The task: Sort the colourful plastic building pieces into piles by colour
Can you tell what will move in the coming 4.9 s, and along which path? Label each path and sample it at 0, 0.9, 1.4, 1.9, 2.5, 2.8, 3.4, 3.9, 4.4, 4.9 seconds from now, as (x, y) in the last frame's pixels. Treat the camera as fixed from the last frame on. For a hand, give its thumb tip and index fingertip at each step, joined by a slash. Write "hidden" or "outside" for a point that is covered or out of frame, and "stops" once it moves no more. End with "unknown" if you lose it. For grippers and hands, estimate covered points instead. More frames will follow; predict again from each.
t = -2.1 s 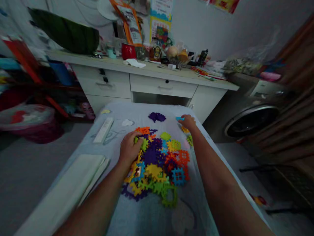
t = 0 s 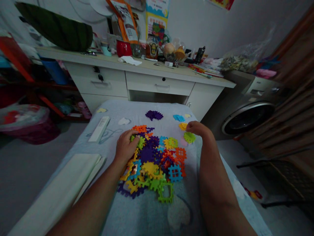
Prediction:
small purple piece: (150, 129) (150, 129) (150, 129) (153, 130) (159, 122) (157, 114) stops
purple square piece: hidden hidden hidden hidden (155, 140) (155, 140) (155, 140) (156, 139) (158, 131) (158, 122)
right hand: (188, 131)/(187, 132) (175, 130)/(174, 124) (156, 134)/(153, 129) (154, 135)/(152, 130) (162, 126)/(160, 122) (161, 118)/(159, 115) (159, 135)/(157, 132) (160, 139)/(158, 136) (160, 130)/(161, 128) (162, 122)/(163, 120)

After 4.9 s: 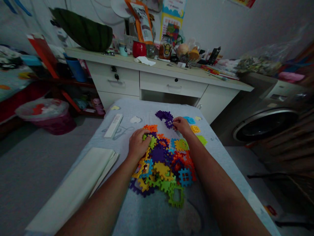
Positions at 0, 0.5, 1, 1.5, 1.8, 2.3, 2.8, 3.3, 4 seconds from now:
purple square piece: (169, 123) (168, 116) (170, 116) (170, 116) (170, 116) (170, 116) (170, 116) hidden hidden
lime green gear piece: (183, 144) (183, 144) (183, 144) (181, 144) (182, 139) (201, 140) (199, 140) (201, 140) (203, 141)
right hand: (173, 123)/(174, 121) (171, 116)/(172, 114) (176, 130)/(174, 128) (180, 148)/(178, 140) (177, 141)/(178, 133) (198, 132)/(202, 133) (196, 136)/(200, 135) (182, 141)/(182, 137) (180, 148)/(178, 140)

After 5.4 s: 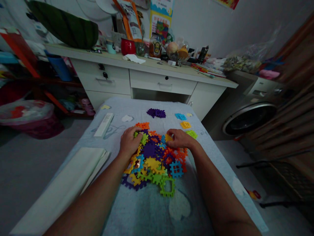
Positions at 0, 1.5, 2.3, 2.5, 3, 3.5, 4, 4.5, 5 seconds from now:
yellow gear piece: (169, 138) (190, 134) (199, 147) (199, 146) (188, 122) stops
blue square window piece: (164, 140) (164, 140) (164, 140) (164, 140) (164, 140) (164, 140) (166, 140) (172, 134) (172, 138)
right hand: (169, 143)/(167, 136) (189, 134)/(190, 131) (197, 148)/(197, 141) (197, 148)/(198, 142) (188, 123)/(190, 118) (185, 123)/(186, 119) (168, 143)/(165, 136) (174, 135)/(173, 134) (176, 144)/(170, 135)

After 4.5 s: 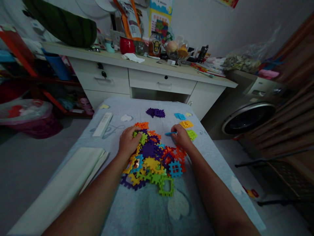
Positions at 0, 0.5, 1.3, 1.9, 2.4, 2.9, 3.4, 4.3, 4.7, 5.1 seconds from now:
blue square window piece: (171, 134) (171, 138) (181, 116) (181, 115) (181, 116) (180, 115) stops
orange square piece: (154, 137) (154, 137) (154, 137) (154, 137) (154, 137) (154, 137) (154, 137) (155, 135) (164, 132) (165, 132)
right hand: (174, 134)/(172, 133) (175, 144)/(169, 135) (183, 120)/(182, 114) (186, 118)/(185, 114) (183, 120)/(184, 115) (183, 119)/(184, 114) (174, 125)/(174, 121) (159, 139)/(157, 135) (166, 130)/(164, 129) (164, 138)/(164, 130)

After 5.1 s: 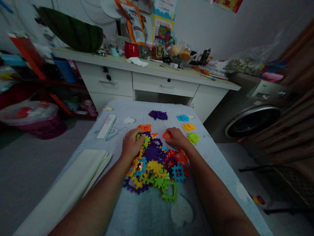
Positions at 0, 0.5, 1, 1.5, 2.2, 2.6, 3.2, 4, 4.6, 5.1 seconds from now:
orange square piece: (167, 135) (173, 128) (179, 120) (180, 122) (186, 118) (185, 123) (186, 123) (186, 147) (205, 152) (203, 157)
right hand: (166, 141)/(166, 132) (173, 132)/(171, 125) (180, 122)/(178, 117) (182, 125)/(179, 122) (185, 121)/(183, 117) (184, 126)/(183, 122) (186, 126)/(184, 121) (188, 152)/(183, 143) (209, 156)/(200, 148) (206, 162)/(200, 152)

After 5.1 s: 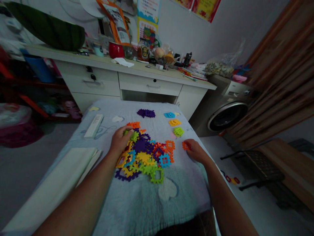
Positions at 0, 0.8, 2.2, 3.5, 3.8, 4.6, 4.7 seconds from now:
orange square window piece: (170, 146) (172, 145) (185, 145) (184, 145) (189, 146) stops
orange toothed piece: (170, 156) (170, 156) (170, 156) (170, 156) (169, 153) (173, 148) (176, 145)
light green gear piece: (132, 135) (126, 131) stops
left hand: (133, 131)/(133, 129) (127, 131)/(127, 128) (125, 132)/(125, 130) (139, 157)/(132, 141) (137, 157)/(133, 143) (135, 154)/(133, 146) (135, 154)/(133, 146)
right hand: (188, 151)/(184, 143) (171, 151)/(169, 140) (184, 150)/(181, 140) (181, 146)/(178, 139) (169, 153)/(167, 149) (173, 152)/(171, 146) (176, 148)/(175, 142)

